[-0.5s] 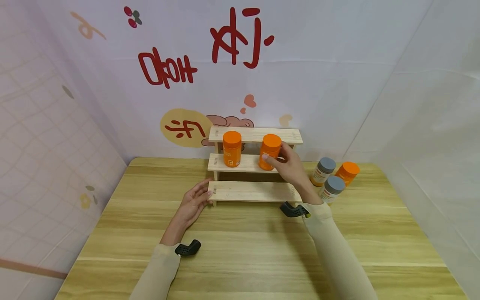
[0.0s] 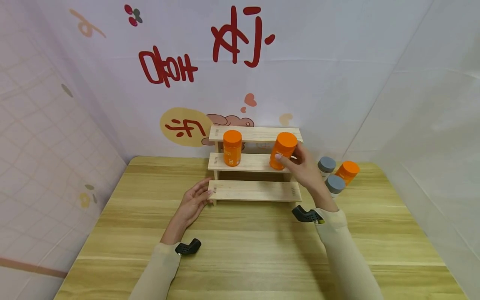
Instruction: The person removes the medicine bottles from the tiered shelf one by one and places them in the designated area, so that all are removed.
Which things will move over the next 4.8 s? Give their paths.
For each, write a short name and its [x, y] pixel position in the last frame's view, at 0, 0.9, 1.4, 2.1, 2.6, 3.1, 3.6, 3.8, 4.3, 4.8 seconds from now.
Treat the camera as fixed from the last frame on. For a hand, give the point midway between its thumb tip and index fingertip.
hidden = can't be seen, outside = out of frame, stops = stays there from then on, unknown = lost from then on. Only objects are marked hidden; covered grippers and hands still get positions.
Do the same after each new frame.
orange medicine bottle: [283, 151] [332, 156] [352, 163] [368, 175] [360, 191] [357, 195] stops
right hand: [279, 149] [330, 153] [351, 161] [369, 173] [360, 189] [356, 194] [361, 193] [369, 187] [371, 179] [339, 173]

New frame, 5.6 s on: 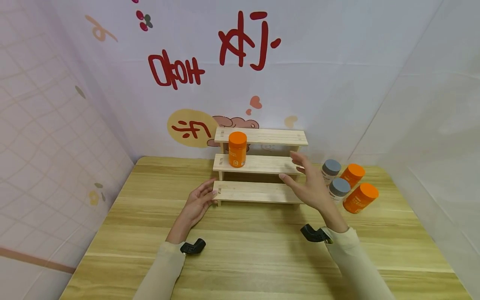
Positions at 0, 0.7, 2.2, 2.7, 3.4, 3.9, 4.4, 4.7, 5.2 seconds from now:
orange medicine bottle: [238, 149] [238, 149] [245, 154] [261, 158] [292, 165] [313, 174] [328, 189] [332, 198] [337, 213]
right hand: [286, 164] [250, 154] [240, 153] [258, 158] [290, 166] [313, 173] [329, 188] [332, 197] [338, 213]

